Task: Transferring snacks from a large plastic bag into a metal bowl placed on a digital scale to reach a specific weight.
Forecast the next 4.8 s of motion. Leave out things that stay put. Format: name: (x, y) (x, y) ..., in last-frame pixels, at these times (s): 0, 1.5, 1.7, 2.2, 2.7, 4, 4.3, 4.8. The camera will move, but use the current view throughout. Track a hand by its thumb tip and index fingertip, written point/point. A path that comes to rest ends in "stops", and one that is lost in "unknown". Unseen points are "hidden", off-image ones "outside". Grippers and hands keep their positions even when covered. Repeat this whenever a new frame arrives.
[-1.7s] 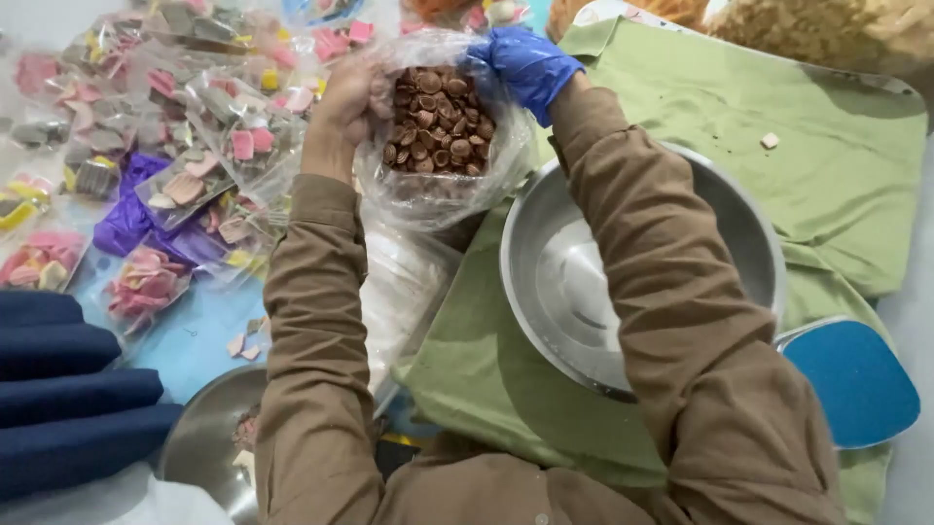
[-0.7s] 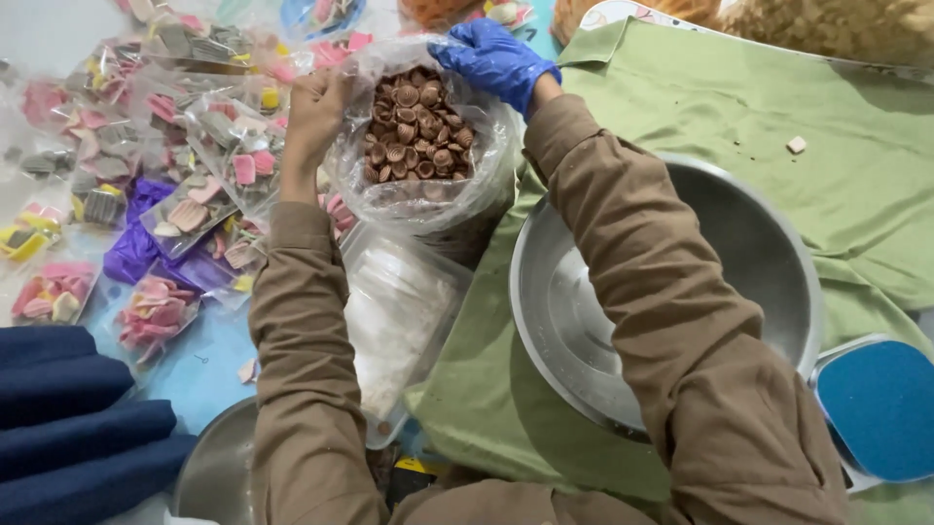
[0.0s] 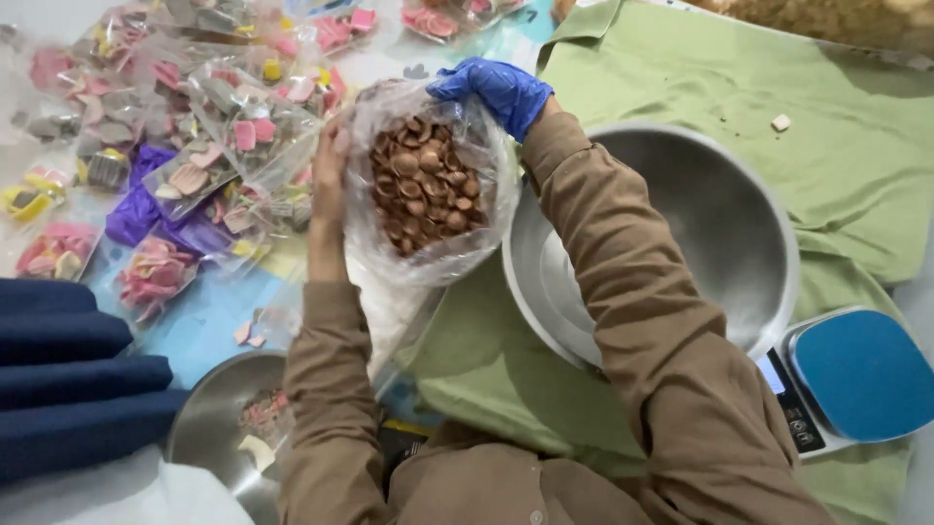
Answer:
clear plastic bag of brown snacks: (428, 181) (447, 133) (453, 131) (457, 141) stops
handful of brown snacks: hidden hidden hidden (461, 125) (583, 137) (591, 269) stops
handful of brown snacks: hidden hidden hidden hidden hidden hidden (454, 138) (477, 131)
left hand: (344, 135)/(348, 112) (359, 111)/(332, 72) (421, 100)/(376, 35) (408, 107)/(372, 68) stops
right hand: (427, 91)/(419, 98) (443, 175)/(430, 122) (436, 166)/(420, 112) (460, 131)/(450, 111) (564, 161)/(557, 140) (444, 177)/(433, 114) (449, 152)/(442, 120) (476, 133)/(477, 119)

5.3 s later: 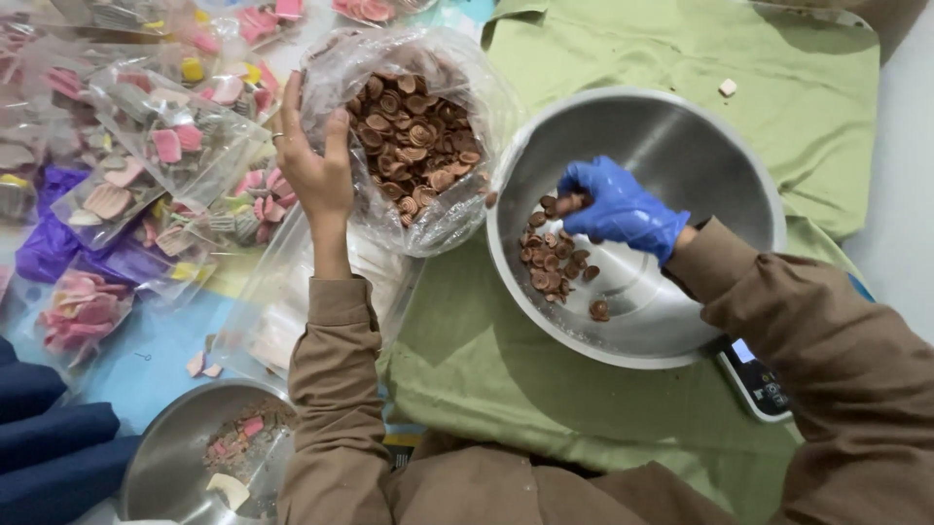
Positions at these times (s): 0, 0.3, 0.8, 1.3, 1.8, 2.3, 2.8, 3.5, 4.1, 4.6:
handful of brown snacks: hidden hidden hidden hidden (405, 150) (568, 169) hidden hidden hidden hidden
right hand: (564, 224)/(561, 207) (523, 187)/(519, 187) (485, 188)/(503, 210) (383, 193)/(361, 134) (416, 157)/(399, 154) (560, 165)/(564, 192) (398, 161)/(381, 115) (410, 196)/(365, 117) (411, 197)/(365, 124) (419, 198)/(372, 112)

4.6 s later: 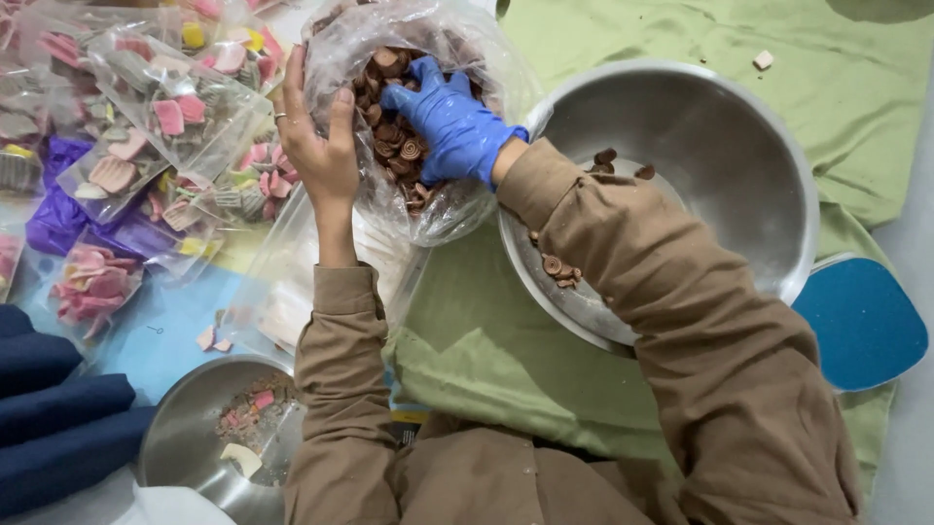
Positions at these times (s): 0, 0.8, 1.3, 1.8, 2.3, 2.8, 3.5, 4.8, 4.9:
handful of brown snacks: hidden (399, 114) (430, 61) (616, 169) hidden hidden hidden hidden hidden
left hand: (345, 88)/(297, 48) (340, 87)/(292, 46) (342, 88)/(294, 48) (350, 83)/(300, 48) (348, 87)/(297, 50) (341, 89)/(294, 49) (343, 93)/(294, 52) (382, 148)/(294, 52) (381, 153)/(296, 46)
right hand: (429, 175)/(380, 82) (390, 123)/(379, 93) (422, 96)/(401, 55) (614, 195)/(590, 166) (459, 148)/(445, 114) (412, 166)/(358, 95) (420, 122)/(409, 109) (403, 196)/(365, 101) (401, 182)/(375, 119)

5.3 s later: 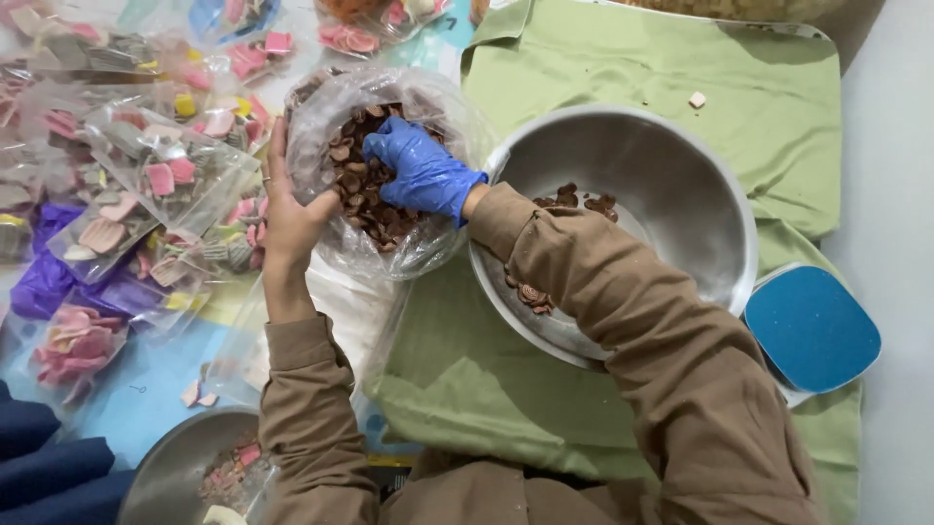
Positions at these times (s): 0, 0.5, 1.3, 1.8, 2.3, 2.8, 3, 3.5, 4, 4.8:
handful of brown snacks: (379, 172) (503, 154) hidden hidden hidden hidden hidden hidden hidden hidden
handful of brown snacks: hidden hidden hidden hidden hidden (373, 166) (372, 140) (544, 188) hidden hidden
left hand: (339, 197)/(281, 113) (333, 196)/(276, 117) (318, 203)/(279, 156) (306, 202)/(310, 194) (306, 202)/(311, 203) (307, 201)/(310, 203) (309, 203)/(312, 201) (312, 200)/(317, 199) (310, 201)/(314, 202) (312, 205)/(314, 207)
right hand: (380, 186)/(362, 156) (495, 189)/(489, 159) (343, 236)/(307, 160) (374, 226)/(348, 147) (388, 226)/(361, 186) (375, 180)/(357, 158) (349, 163)/(349, 148) (533, 225)/(526, 195) (401, 202)/(396, 173) (397, 221)/(373, 171)

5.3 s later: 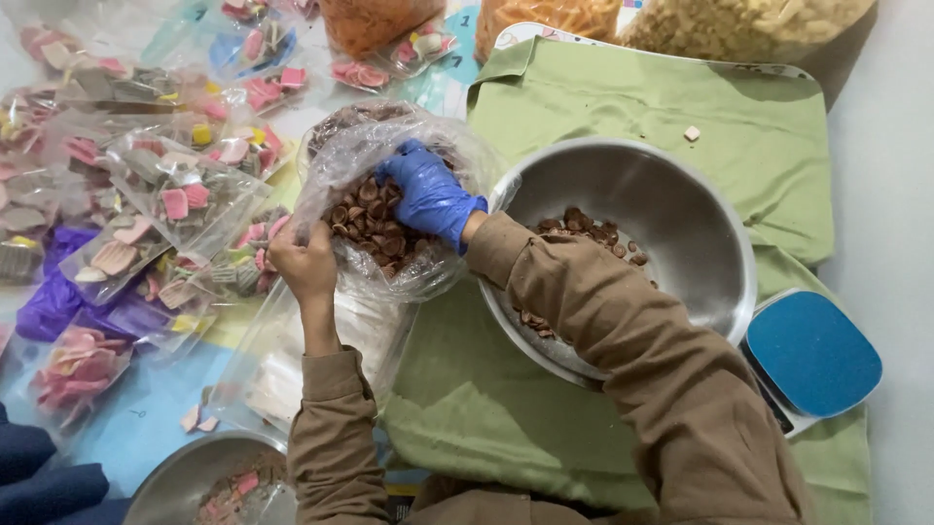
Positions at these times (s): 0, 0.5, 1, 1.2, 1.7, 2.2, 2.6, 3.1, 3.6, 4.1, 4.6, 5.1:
handful of brown snacks: (391, 193) (467, 156) (566, 252) hidden hidden hidden hidden hidden hidden hidden hidden hidden
handful of brown snacks: hidden hidden hidden hidden hidden hidden (381, 192) (400, 170) (563, 247) hidden hidden hidden
right hand: (383, 186)/(377, 180) (443, 179)/(451, 155) (559, 273)/(545, 242) (447, 231)/(439, 209) (383, 252)/(347, 205) (393, 251)/(364, 206) (387, 207)/(367, 179) (396, 205)/(381, 179) (557, 267)/(543, 242) (395, 241)/(368, 164) (402, 254)/(362, 182) (384, 237)/(359, 190)

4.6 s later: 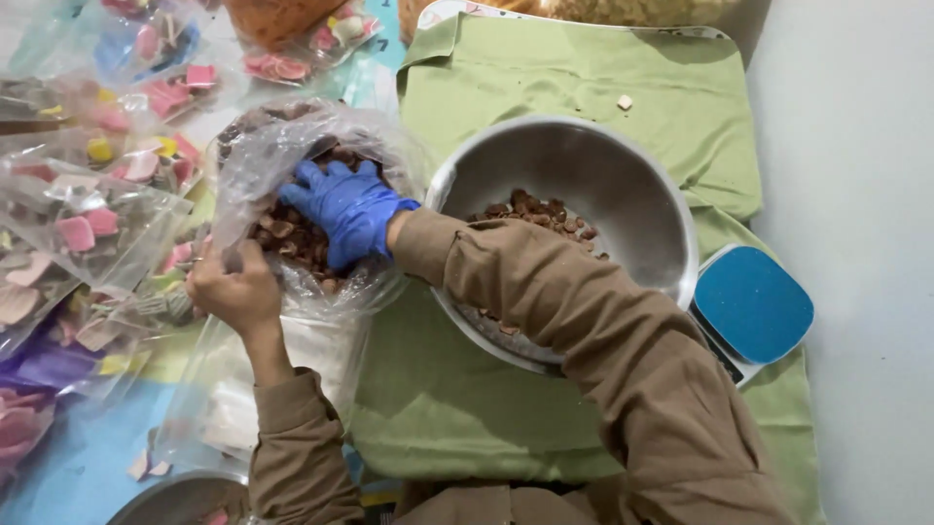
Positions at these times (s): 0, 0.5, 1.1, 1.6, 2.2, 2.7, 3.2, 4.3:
handful of brown snacks: hidden hidden (341, 190) (489, 223) hidden hidden hidden hidden
handful of brown snacks: hidden hidden hidden hidden hidden (312, 199) (503, 186) hidden
left hand: (243, 245)/(228, 243) (249, 243)/(236, 244) (249, 245)/(247, 249) (250, 243)/(248, 251) (245, 246)/(242, 256) (247, 246)/(244, 252) (252, 242)/(235, 238) (236, 246)/(234, 251)
right hand: (338, 264)/(281, 191) (316, 247)/(280, 200) (346, 210)/(327, 192) (493, 237)/(483, 219) (334, 284)/(315, 209) (305, 228)/(305, 216) (484, 218)/(483, 202) (302, 280)/(250, 251)

